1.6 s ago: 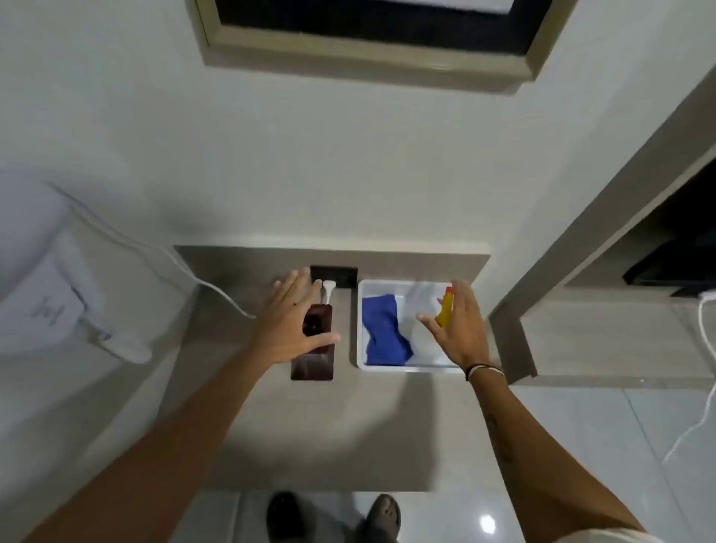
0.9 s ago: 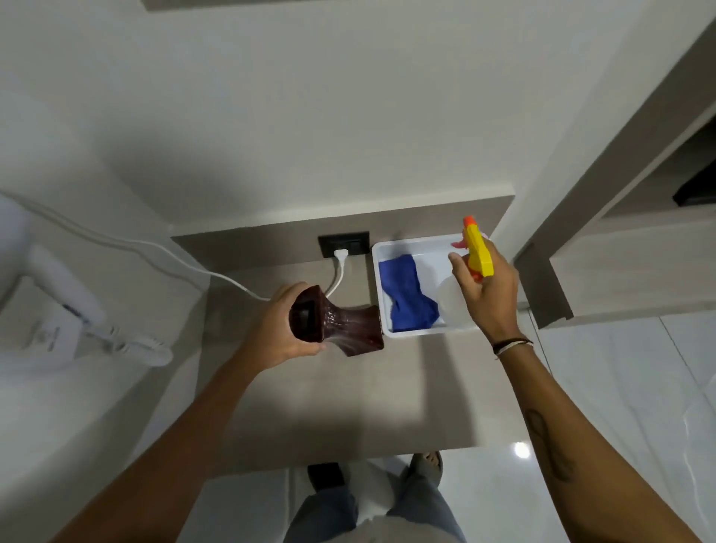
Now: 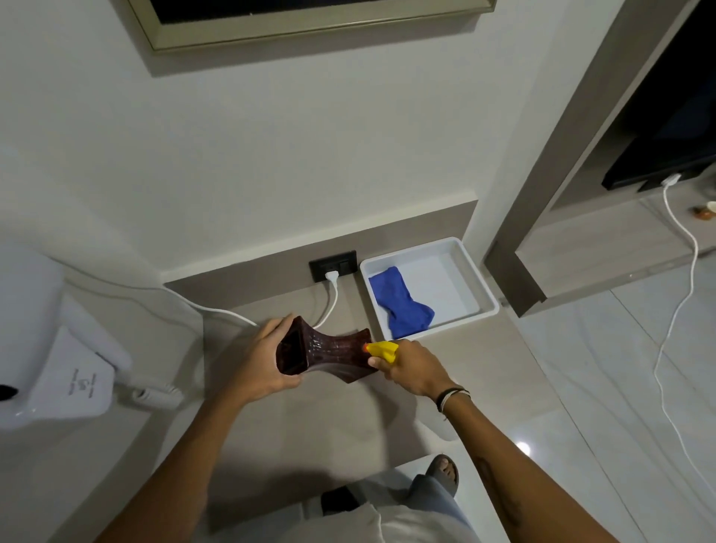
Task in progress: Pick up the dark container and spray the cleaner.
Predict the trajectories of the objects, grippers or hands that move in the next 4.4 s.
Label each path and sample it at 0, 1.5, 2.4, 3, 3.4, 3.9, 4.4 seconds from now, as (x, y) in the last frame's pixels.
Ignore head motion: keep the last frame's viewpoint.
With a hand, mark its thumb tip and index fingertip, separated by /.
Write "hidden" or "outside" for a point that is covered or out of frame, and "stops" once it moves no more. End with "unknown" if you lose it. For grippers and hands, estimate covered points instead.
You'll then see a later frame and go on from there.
dark red vase-shaped container: (322, 349) (314, 349) (315, 364) (315, 366) (313, 352) (319, 350) (324, 346)
spray bottle with yellow head: (416, 387) (398, 389) (407, 392) (426, 396) (387, 390) (425, 397) (457, 285)
left hand: (302, 380)/(291, 313) (294, 380)/(285, 322) (302, 349)/(287, 344) (300, 407)/(282, 334) (304, 355)/(290, 347) (311, 350)/(290, 339) (329, 364)/(302, 308)
right hand: (367, 354)/(368, 346) (344, 358)/(343, 348) (358, 361)/(354, 347) (364, 374)/(373, 365) (334, 373)/(343, 362) (368, 374)/(380, 365) (440, 272)/(451, 255)

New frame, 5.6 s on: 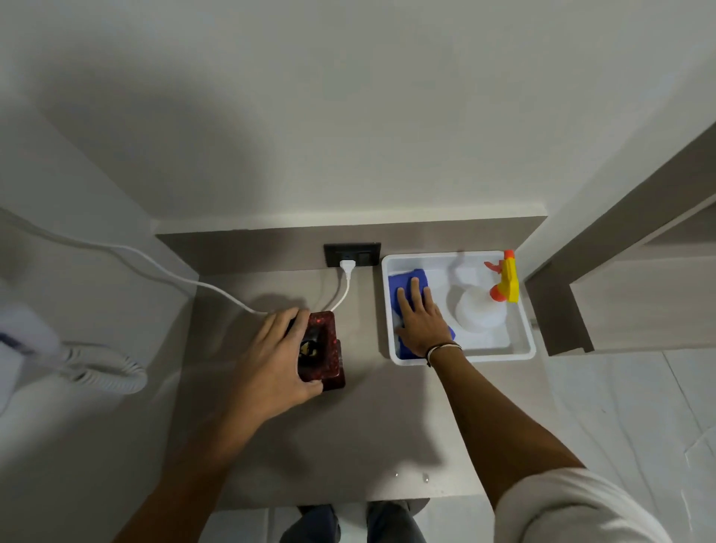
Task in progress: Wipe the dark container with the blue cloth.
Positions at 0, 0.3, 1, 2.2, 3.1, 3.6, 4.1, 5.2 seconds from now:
dark red vase-shaped container: (321, 350) (316, 352) (297, 381) (287, 374) (303, 384) (283, 383) (293, 381) (305, 374)
blue cloth: (412, 308) (412, 306) (278, 364) (351, 348) (288, 363) (341, 357) (360, 399) (292, 344)
left hand: (322, 383)/(305, 311) (321, 382)/(305, 309) (263, 419)/(270, 344) (267, 410)/(265, 338) (278, 415)/(274, 350) (267, 425)/(260, 357) (276, 410)/(265, 357) (270, 407)/(266, 343)
right hand: (400, 323)/(405, 284) (409, 318)/(410, 283) (290, 410)/(290, 358) (348, 396)/(354, 350) (289, 416)/(290, 361) (338, 409)/(342, 357) (375, 399)/(370, 359) (278, 398)/(285, 348)

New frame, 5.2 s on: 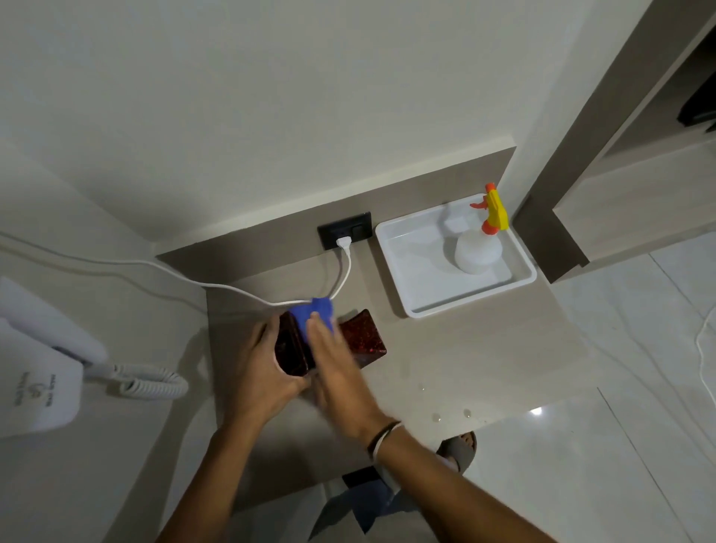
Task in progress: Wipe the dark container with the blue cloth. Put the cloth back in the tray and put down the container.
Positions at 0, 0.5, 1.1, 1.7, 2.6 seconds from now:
dark red vase-shaped container: (333, 341) (326, 349) (338, 345) (322, 353) (349, 322)
blue cloth: (313, 320) (387, 359) (291, 338) (368, 325) (422, 257)
left hand: (309, 379)/(289, 324) (316, 339)/(289, 312) (312, 388)/(302, 332) (313, 392)/(287, 330) (379, 325)/(323, 290)
right hand: (314, 370)/(309, 323) (401, 353)/(381, 326) (329, 387)/(307, 333) (389, 370)/(370, 324) (398, 287)/(402, 262)

